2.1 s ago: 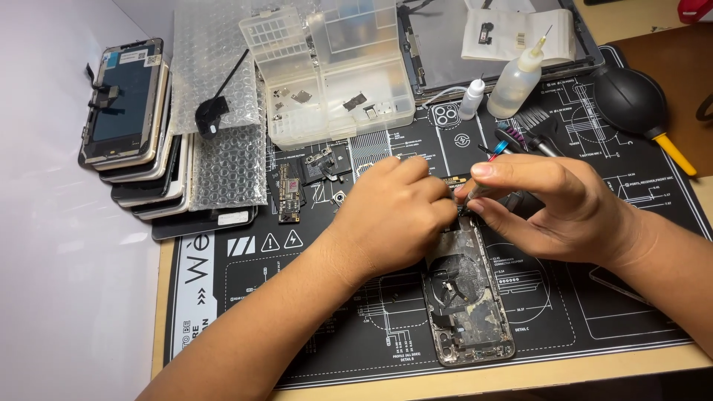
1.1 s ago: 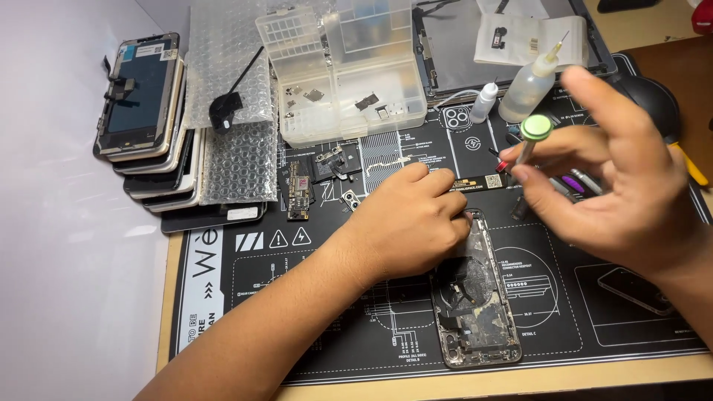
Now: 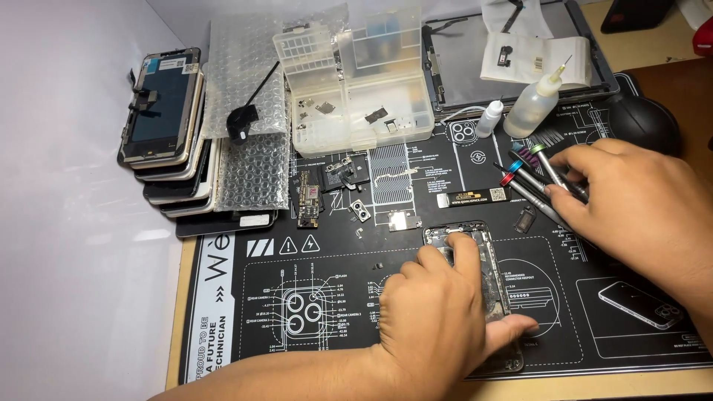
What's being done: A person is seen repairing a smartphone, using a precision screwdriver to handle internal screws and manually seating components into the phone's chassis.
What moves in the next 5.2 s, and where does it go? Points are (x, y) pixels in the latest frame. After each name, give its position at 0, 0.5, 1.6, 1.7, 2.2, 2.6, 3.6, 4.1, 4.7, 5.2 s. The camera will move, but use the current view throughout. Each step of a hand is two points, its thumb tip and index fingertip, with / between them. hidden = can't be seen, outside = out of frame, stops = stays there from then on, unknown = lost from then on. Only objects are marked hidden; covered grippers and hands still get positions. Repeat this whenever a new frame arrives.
open smartphone chassis: (475, 296) (475, 297) (477, 298) (475, 298) (454, 282) (453, 287) (446, 289) stops
green-capped precision screwdriver: (555, 178) (547, 163) stops
left hand: (538, 330)/(445, 243) (537, 340)/(455, 259) (527, 330)/(475, 250) (529, 335)/(476, 250) (487, 321)/(473, 270) (465, 309)/(464, 270) (378, 214)/(388, 211) (377, 207)/(394, 203) (314, 196)/(340, 200) (314, 214)/(335, 220)
right hand: (553, 192)/(558, 169) (512, 249)/(482, 209) (511, 278)/(499, 232) (514, 279)/(502, 236) (509, 300)/(537, 255) (517, 310)/(535, 255) (512, 310)/(526, 256) stops

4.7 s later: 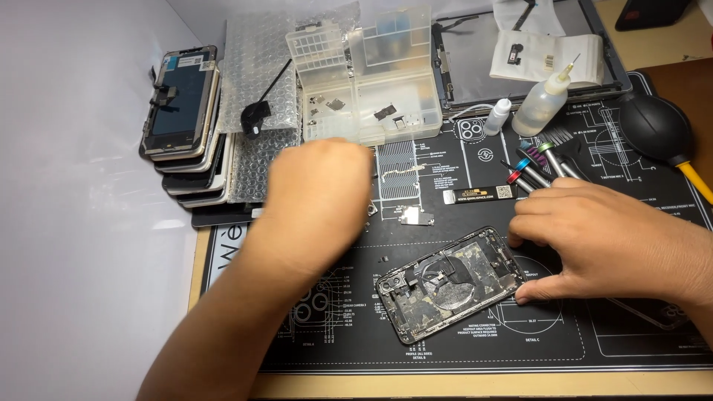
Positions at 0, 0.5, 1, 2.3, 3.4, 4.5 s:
open smartphone chassis: (450, 285) (452, 287) (456, 283) (457, 283) (458, 282) (464, 277)
small dark rectangular phone component: hidden hidden (533, 217) (529, 223) hidden (501, 223)
left hand: (325, 191)/(349, 194) (324, 208)/(345, 214) (496, 308)/(446, 246) (475, 315)/(451, 261) (482, 327)/(452, 258) (512, 299)/(444, 257)
right hand: (518, 307)/(526, 253) (521, 306)/(529, 251) (547, 187)/(537, 172) (531, 237)/(533, 224) (520, 229)/(494, 205) (513, 243)/(513, 234)

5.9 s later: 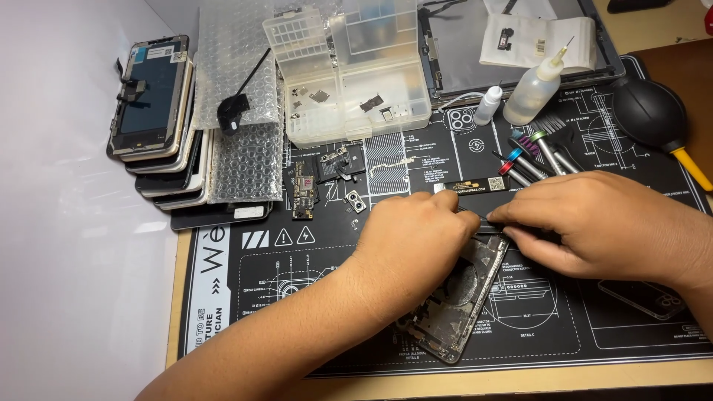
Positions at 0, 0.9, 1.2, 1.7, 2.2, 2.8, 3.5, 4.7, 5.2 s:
right hand: (513, 237)/(493, 221) (501, 243)/(519, 233) (499, 250)/(525, 238) (504, 241)/(534, 240) (509, 236)/(516, 234) (513, 239)/(504, 237) (501, 256)/(485, 232) (495, 272)/(493, 233) (505, 255)/(504, 238)

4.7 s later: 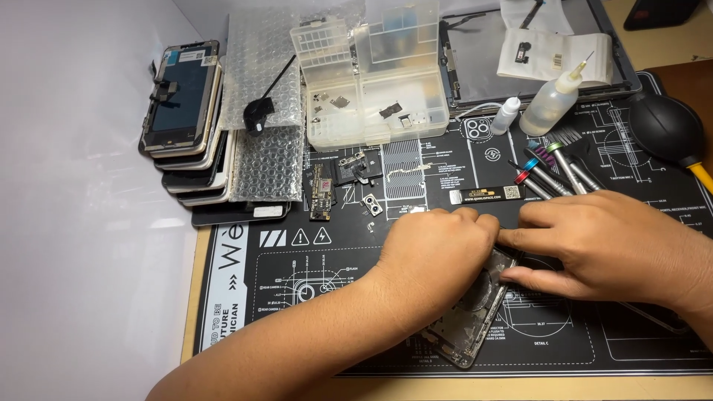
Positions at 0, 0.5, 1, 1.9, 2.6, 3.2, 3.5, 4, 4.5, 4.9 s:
open smartphone chassis: (467, 295) (468, 295) (467, 296) (467, 295) (469, 295) (471, 293) (472, 296) (499, 301) (504, 301) (518, 302)
left hand: (464, 245)/(472, 242) (468, 243)/(474, 243) (469, 245)/(475, 244) (471, 244)/(476, 243) (471, 245)/(474, 244) (435, 260)/(440, 248) (443, 256)/(441, 234) (470, 256)/(462, 232) (480, 222)/(461, 229) (471, 233)/(461, 236)
right hand: (509, 280)/(507, 242) (519, 264)/(518, 247) (515, 263)/(519, 241) (512, 264)/(530, 249) (518, 266)/(519, 242) (516, 297)/(517, 293) (521, 292)/(540, 292) (548, 279)/(558, 274) (535, 277)/(574, 289) (528, 263)/(563, 272)

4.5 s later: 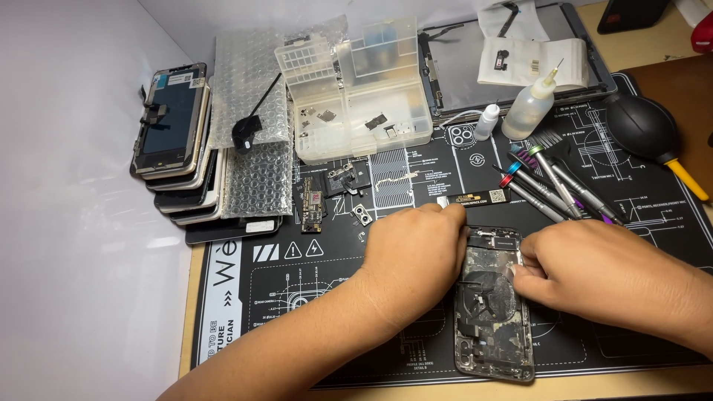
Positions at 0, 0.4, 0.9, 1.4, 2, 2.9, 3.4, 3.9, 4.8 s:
open smartphone chassis: (492, 303) (506, 303) (503, 315) stops
small dark rectangular phone component: (479, 238) (479, 238) (479, 238) (479, 238) (470, 265) (468, 268) (465, 265) stops
left hand: (465, 226)/(448, 234) (456, 237)/(448, 241) (443, 252)/(446, 251) (447, 253)/(447, 249) (453, 253)/(448, 251) (425, 253)/(432, 263) (432, 252)/(435, 258) (427, 250)/(435, 255) (426, 248)/(434, 256)
right hand: (522, 277)/(560, 287) (515, 264)/(549, 271) (507, 273)/(535, 275) (493, 269)/(536, 272) (467, 256)/(525, 270) (467, 255)/(527, 267) (489, 271)/(487, 248) (485, 264)/(466, 255) (482, 265)/(470, 251)

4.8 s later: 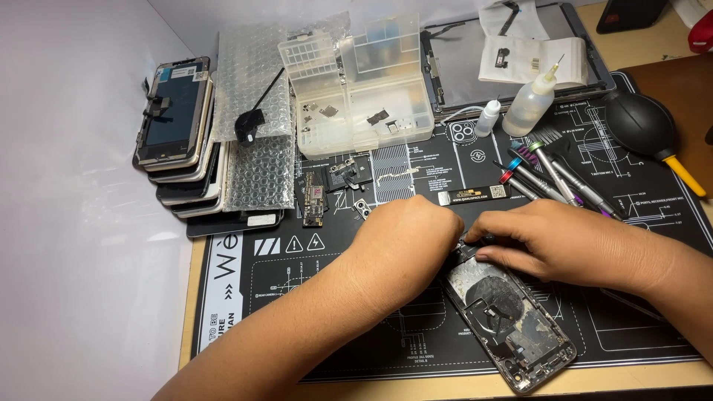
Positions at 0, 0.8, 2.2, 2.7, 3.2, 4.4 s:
left hand: (427, 242)/(435, 250) (429, 260)/(428, 270) (428, 263)/(429, 271) (426, 259)/(427, 271) (425, 261)/(428, 272) (427, 264)/(430, 277)
right hand: (483, 259)/(471, 245) (485, 258)/(471, 243) (483, 259)/(490, 253) (483, 258)/(481, 251) stops

